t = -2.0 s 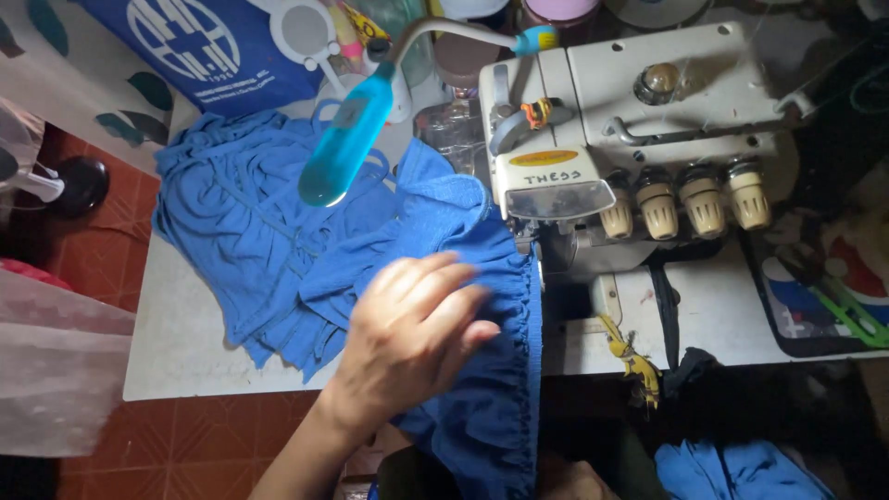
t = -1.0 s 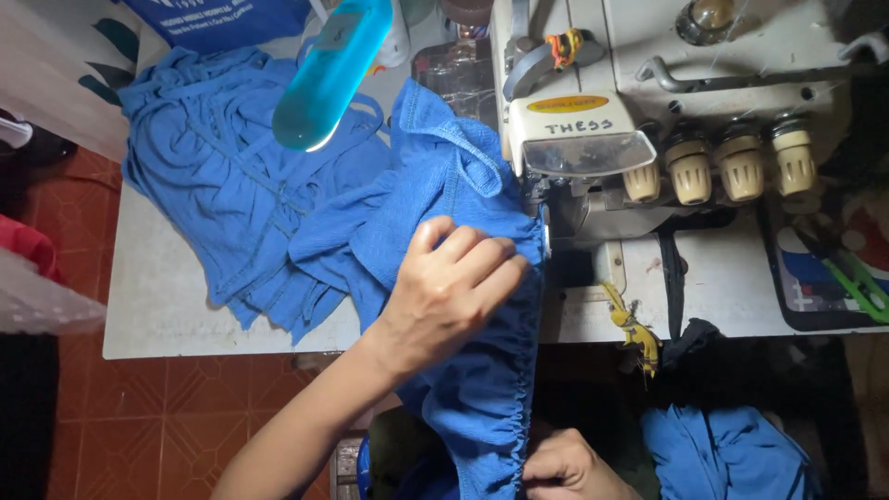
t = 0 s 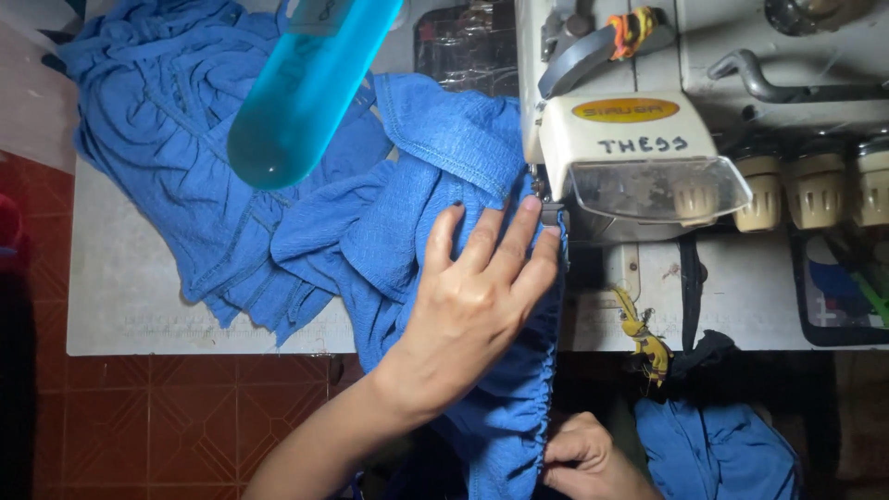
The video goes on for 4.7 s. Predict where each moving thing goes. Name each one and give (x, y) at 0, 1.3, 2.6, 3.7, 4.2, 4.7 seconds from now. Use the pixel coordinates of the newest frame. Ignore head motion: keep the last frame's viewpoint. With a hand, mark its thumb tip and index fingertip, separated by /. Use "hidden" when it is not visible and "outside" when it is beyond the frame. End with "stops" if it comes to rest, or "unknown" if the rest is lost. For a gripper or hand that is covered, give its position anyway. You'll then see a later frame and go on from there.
blue gathered garment: (444, 264) (459, 261) (450, 246) (447, 243) (437, 236) (446, 249)
left hand: (533, 265)/(551, 235) (558, 301)/(569, 287) (545, 252)/(573, 224) (558, 299)/(556, 320) (559, 251)/(557, 251) (498, 266)/(559, 245)
right hand: (520, 469)/(514, 476) (522, 465)/(514, 454) (551, 408)/(541, 409) (552, 378)/(536, 360) (557, 327)/(555, 325) (564, 292)/(556, 291)

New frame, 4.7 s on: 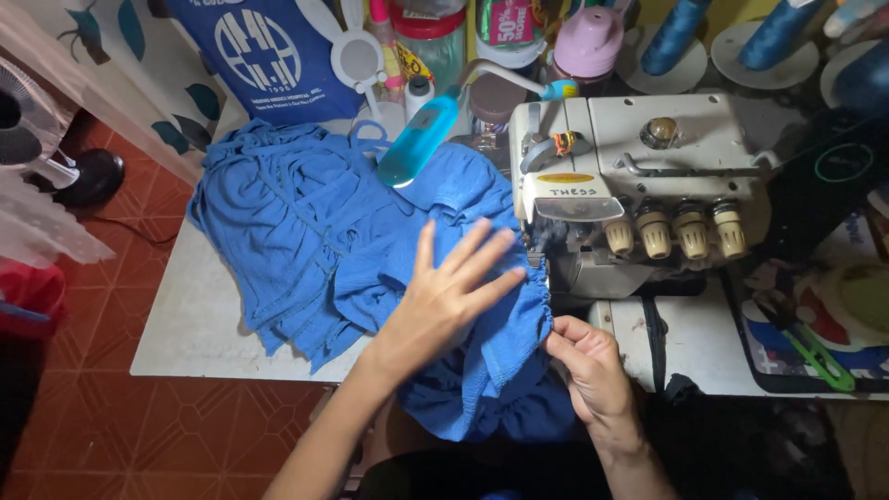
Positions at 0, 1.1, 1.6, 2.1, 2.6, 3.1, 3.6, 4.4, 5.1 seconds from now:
blue gathered garment: (451, 292) (454, 280) (447, 284) (462, 277) (467, 272) (463, 281) (458, 290) (474, 330) (460, 299)
left hand: (486, 295)/(525, 278) (531, 312)/(541, 293) (525, 298)/(532, 279) (503, 295)/(505, 290) (516, 266)/(527, 261) (537, 274)/(538, 277) (517, 288)/(535, 273) (369, 312)/(371, 248) (504, 369)/(500, 357)
right hand: (541, 336)/(535, 335) (533, 334)/(531, 335) (535, 306)/(544, 331) (547, 291)/(531, 316) (517, 346)/(508, 336) (499, 395)/(502, 377) (495, 433)/(489, 359) (462, 469)/(474, 425) (530, 366)/(540, 375)

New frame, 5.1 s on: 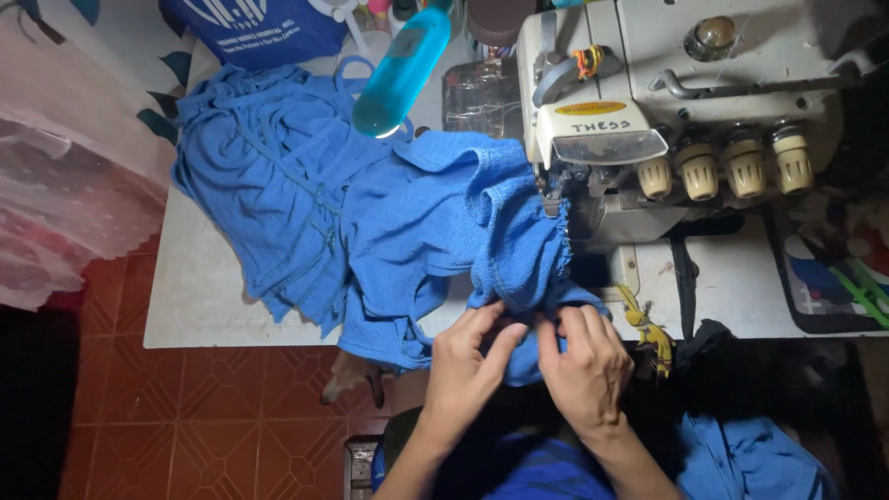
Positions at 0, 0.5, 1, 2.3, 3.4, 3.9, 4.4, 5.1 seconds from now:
blue gathered garment: (465, 250) (483, 257) (480, 249) (473, 236) (479, 232) (478, 246) stops
left hand: (516, 323)/(511, 310) (490, 291)/(493, 284) (493, 262)/(460, 283) (532, 246)/(535, 233) (500, 287)/(496, 232) (477, 260)/(474, 248) (509, 359)/(495, 303) (526, 361)/(513, 304)
right hand: (545, 317)/(556, 326) (561, 365)/(524, 331) (549, 339)/(531, 339) (569, 347)/(545, 352) (540, 345)/(472, 368) (573, 384)/(532, 368) (521, 419)/(503, 437) (537, 390)/(529, 361)

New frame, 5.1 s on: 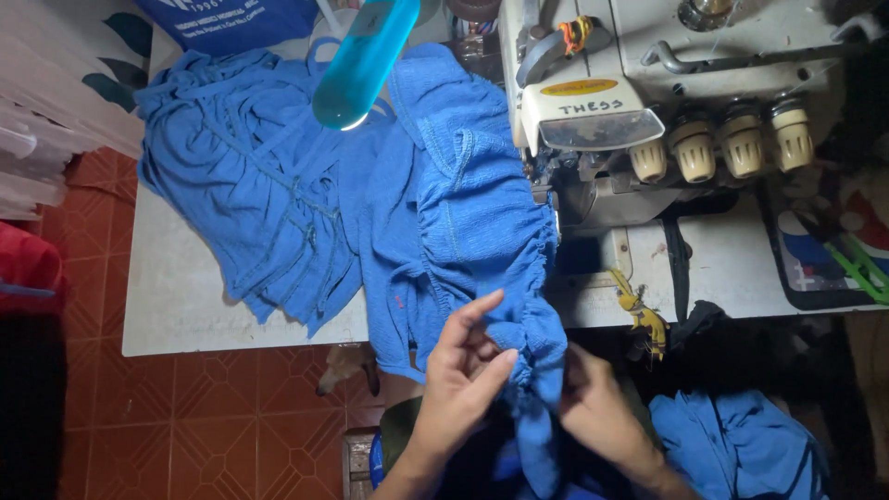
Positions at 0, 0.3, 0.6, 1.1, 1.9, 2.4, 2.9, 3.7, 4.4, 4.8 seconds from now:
blue gathered garment: (465, 243) (465, 235) (463, 229) (456, 226) (463, 232) (458, 239) (457, 231) stops
left hand: (517, 356)/(501, 297) (517, 348)/(511, 308) (462, 332)/(488, 284) (518, 241)/(514, 195) (538, 192)/(531, 215) (545, 215)/(541, 217) (517, 262)/(533, 234) (525, 198)/(528, 228) (534, 223)/(550, 202) (519, 242)/(536, 218)
right hand: (529, 381)/(521, 351) (555, 360)/(531, 329) (537, 348)/(520, 348) (536, 353)/(524, 357) (547, 367)/(552, 398) (547, 367)/(567, 402) (551, 342)/(566, 376) (550, 341)/(557, 372) (555, 328)/(566, 362) (560, 311)/(545, 332)

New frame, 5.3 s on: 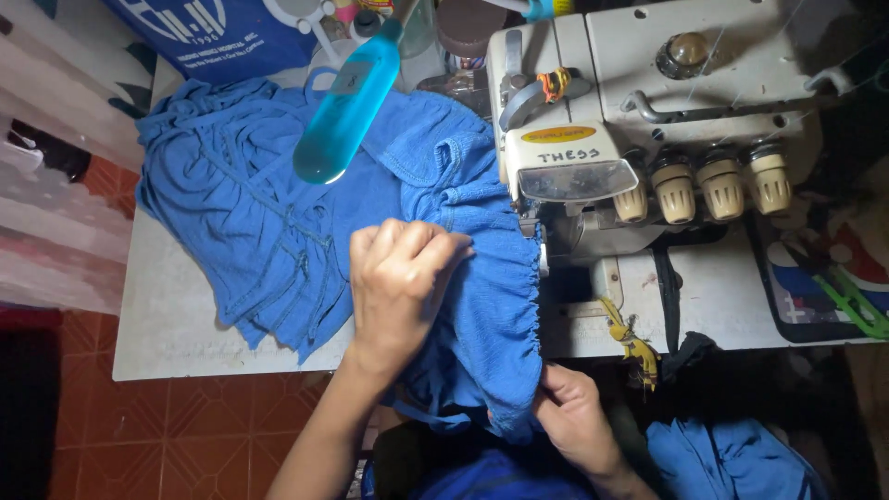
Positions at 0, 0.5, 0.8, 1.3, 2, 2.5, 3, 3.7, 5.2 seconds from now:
left hand: (472, 247)/(465, 240) (517, 237)/(511, 263) (527, 253)/(528, 254) (506, 279)/(537, 252) (518, 276)/(515, 255) (531, 241)/(534, 245) (523, 254)/(541, 241) (461, 268)/(443, 268) (455, 306)/(467, 280)
right hand: (514, 385)/(502, 390) (529, 396)/(523, 417) (547, 407)/(534, 426) (542, 405)/(501, 401) (543, 376)/(516, 390) (561, 377)/(515, 377) (562, 360)/(514, 350) (572, 359)/(495, 410) (545, 472)/(518, 413)

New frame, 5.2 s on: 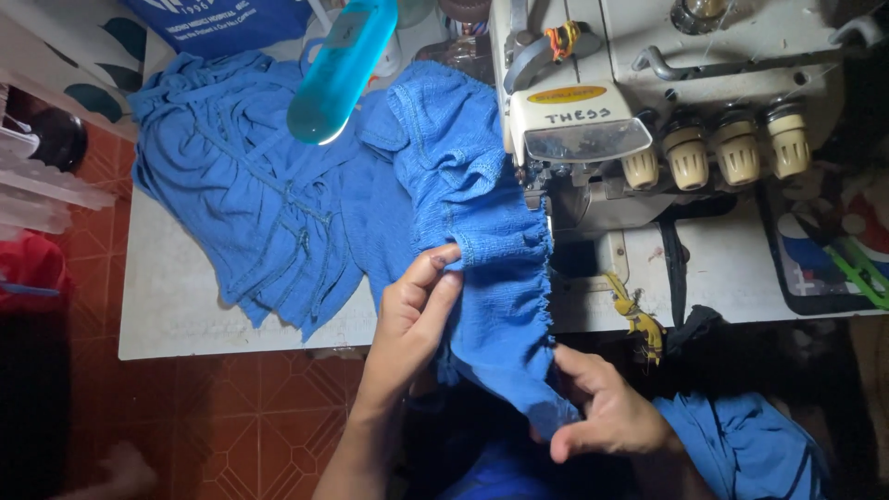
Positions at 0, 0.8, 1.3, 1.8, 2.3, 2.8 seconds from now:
blue gathered garment: (465, 236) (457, 222) (454, 234) (447, 235) (451, 236) (463, 256)
left hand: (455, 276)/(466, 250) (528, 278)/(544, 258) (529, 235)/(536, 233) (520, 248)/(529, 227) (503, 232)/(514, 219) (469, 276)/(432, 249)
right hand: (545, 438)/(518, 382) (541, 335)/(535, 339) (543, 373)/(514, 401) (561, 366)/(520, 401) (532, 373)/(521, 367) (531, 414)/(507, 412)

